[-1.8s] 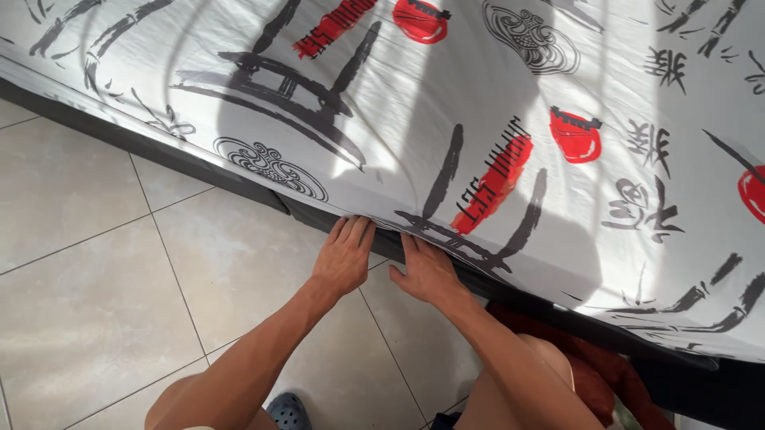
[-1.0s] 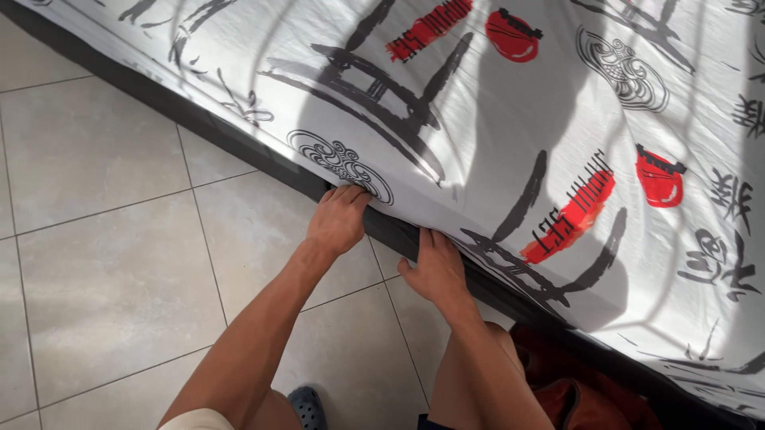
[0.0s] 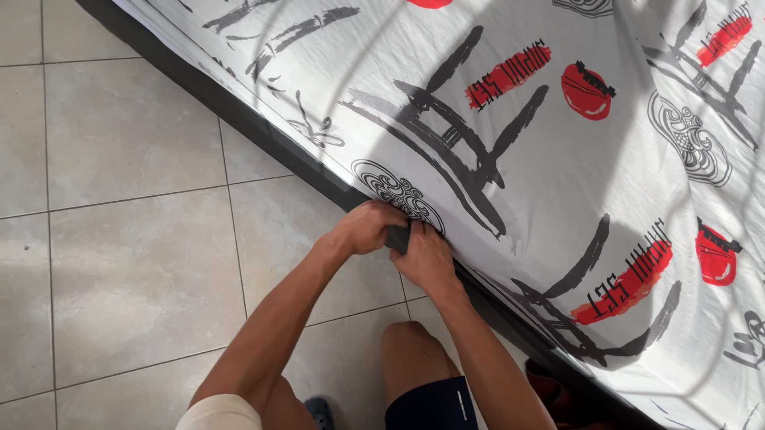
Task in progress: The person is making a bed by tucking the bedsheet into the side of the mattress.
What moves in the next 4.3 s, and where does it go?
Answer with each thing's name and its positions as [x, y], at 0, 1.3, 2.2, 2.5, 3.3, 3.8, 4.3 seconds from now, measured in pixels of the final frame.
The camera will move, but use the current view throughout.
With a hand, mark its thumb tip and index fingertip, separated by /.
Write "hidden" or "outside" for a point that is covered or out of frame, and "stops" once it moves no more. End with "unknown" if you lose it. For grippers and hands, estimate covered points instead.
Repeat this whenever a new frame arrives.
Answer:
white bedsheet with red and black Japanese print: [532, 149] [512, 71] [496, 66] [501, 71] [498, 85] [513, 92] [522, 66]
left hand: [382, 232]/[393, 229] [330, 193]/[349, 173] [326, 182]/[339, 174] [325, 185]/[345, 158] [324, 194]/[344, 173] [336, 180]/[340, 165] [349, 202]/[365, 173]
right hand: [396, 254]/[413, 230] [353, 217]/[369, 174] [362, 219]/[381, 196] [368, 223]/[375, 180] [347, 212]/[352, 162] [363, 244]/[388, 195] [369, 229]/[380, 181]

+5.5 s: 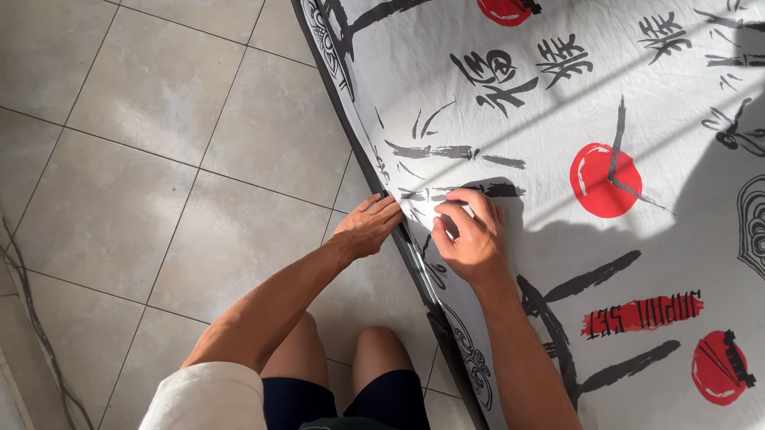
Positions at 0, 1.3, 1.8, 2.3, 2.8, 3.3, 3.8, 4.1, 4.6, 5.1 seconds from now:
white bedsheet with red and black Japanese print: [580, 197] [574, 192] [561, 181] [561, 166] [548, 167] [550, 174] [550, 169] [554, 174] [572, 180] [588, 190]
left hand: [379, 227]/[402, 208] [361, 200]/[385, 182] [380, 199]/[386, 192] [364, 157]/[367, 169] [335, 110]/[347, 112] [352, 125]/[345, 121] [351, 115]/[349, 117] [348, 118]/[340, 108] [363, 169]/[383, 150] [383, 190]/[400, 174]
right hand: [438, 221]/[439, 209] [377, 253]/[411, 215] [364, 235]/[390, 201] [370, 229]/[382, 213] [370, 225]/[385, 196] [365, 225]/[391, 191] [357, 231]/[387, 198] [356, 224]/[399, 189] [361, 214]/[402, 178] [364, 212]/[399, 172]

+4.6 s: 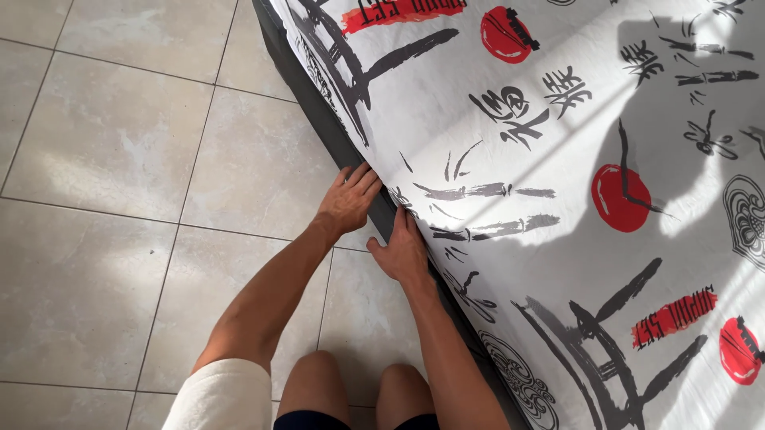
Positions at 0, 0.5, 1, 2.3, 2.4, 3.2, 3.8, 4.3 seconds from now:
white bedsheet with red and black Japanese print: [574, 191] [587, 199] [591, 204] [629, 318] [641, 333] [649, 331] [621, 318] [624, 332]
left hand: [364, 194]/[383, 174] [385, 213]/[400, 195] [382, 216]/[390, 206] [432, 310]/[432, 300] [449, 322]/[457, 314] [486, 329]/[517, 316] [440, 361]/[450, 335] [449, 354]/[454, 331]
right hand: [369, 240]/[406, 200] [370, 238]/[401, 194] [392, 279]/[433, 248] [440, 367]/[452, 346] [461, 373]/[471, 354] [506, 369]/[527, 324] [514, 365]/[510, 332] [514, 376]/[508, 356]

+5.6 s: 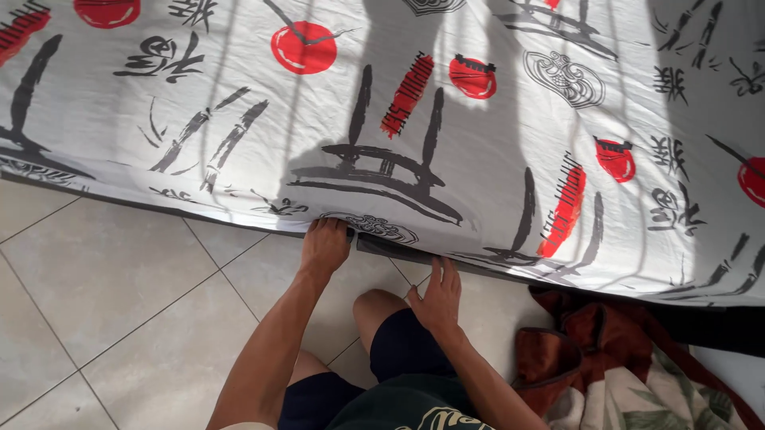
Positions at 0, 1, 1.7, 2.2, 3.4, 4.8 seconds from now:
white bedsheet with red and black Japanese print: [430, 125] [408, 119] [401, 83] [388, 81] [323, 48] [313, 43]
left hand: [340, 235]/[341, 223] [318, 245]/[325, 223] [300, 208]/[299, 201] [279, 224]/[281, 200] [260, 229]/[256, 198] [228, 210]/[236, 194]
right hand: [410, 287]/[428, 257] [330, 260]/[335, 226] [318, 246]/[323, 216] [315, 245]/[320, 196] [281, 241]/[276, 199] [249, 229]/[254, 183]

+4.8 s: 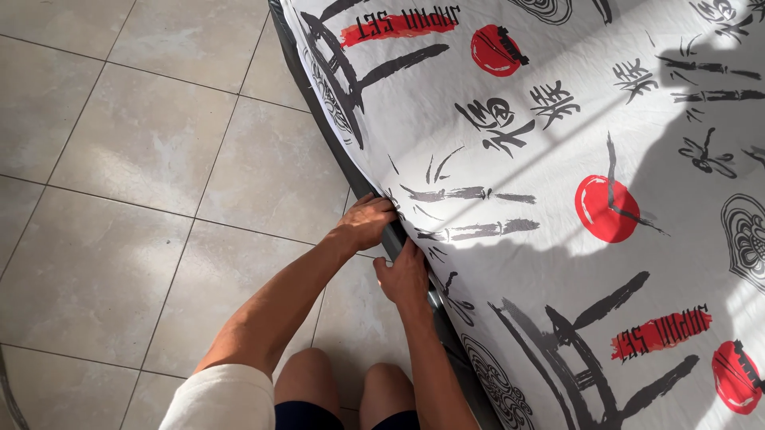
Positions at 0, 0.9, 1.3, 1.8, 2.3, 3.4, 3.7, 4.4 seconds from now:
white bedsheet with red and black Japanese print: [574, 197] [619, 181] [669, 110] outside stops
left hand: [377, 228]/[392, 220] [379, 215]/[381, 213] [397, 193]/[393, 180] [207, 204]/[204, 193] outside outside outside outside
right hand: [378, 262]/[415, 232] [387, 283]/[417, 252] [413, 247]/[423, 221] [389, 179]/[398, 158] [135, 100]/[166, 94] outside outside outside

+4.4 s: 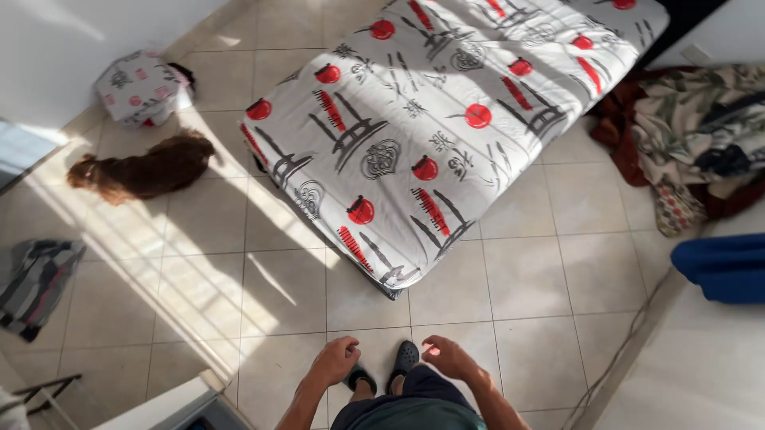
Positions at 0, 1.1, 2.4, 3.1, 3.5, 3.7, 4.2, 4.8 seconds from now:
white bedsheet with red and black Japanese print: [436, 102] [405, 177] stops
left hand: [358, 354]/[356, 345] [419, 289]/[419, 266] [421, 281]/[427, 274] [418, 277]/[423, 272] [421, 281]/[421, 275] [422, 279]/[420, 273] [419, 280]/[418, 276] [430, 272]/[428, 254]
right hand: [426, 356]/[428, 346] [427, 294]/[446, 270] [436, 287]/[436, 279] [430, 282]/[432, 283] stops

